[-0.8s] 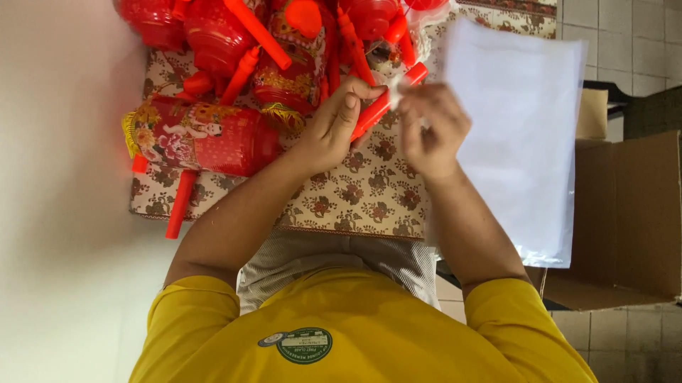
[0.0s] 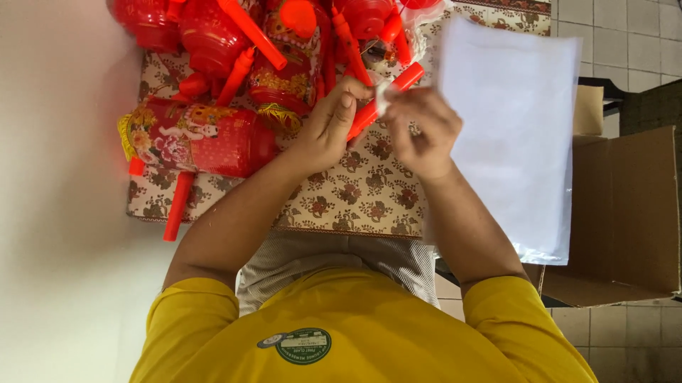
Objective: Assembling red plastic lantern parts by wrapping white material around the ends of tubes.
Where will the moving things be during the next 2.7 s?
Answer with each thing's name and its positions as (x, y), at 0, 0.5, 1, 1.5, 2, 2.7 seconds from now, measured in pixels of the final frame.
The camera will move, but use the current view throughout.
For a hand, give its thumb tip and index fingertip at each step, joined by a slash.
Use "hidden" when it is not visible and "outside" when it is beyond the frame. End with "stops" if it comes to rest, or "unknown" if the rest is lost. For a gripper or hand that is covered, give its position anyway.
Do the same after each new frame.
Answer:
small white wad of material: (383, 98) (399, 86) (404, 87) (374, 105) stops
left hand: (344, 101)/(378, 103) (346, 101)/(380, 102) (350, 106)/(380, 101) (360, 110)/(379, 103) (355, 111)/(382, 99) (349, 105)/(374, 113)
right hand: (394, 109)/(382, 103) (405, 102)/(395, 97) (410, 98)/(398, 84) (384, 111)/(375, 105) (382, 112)/(372, 106) (381, 113)/(378, 101)

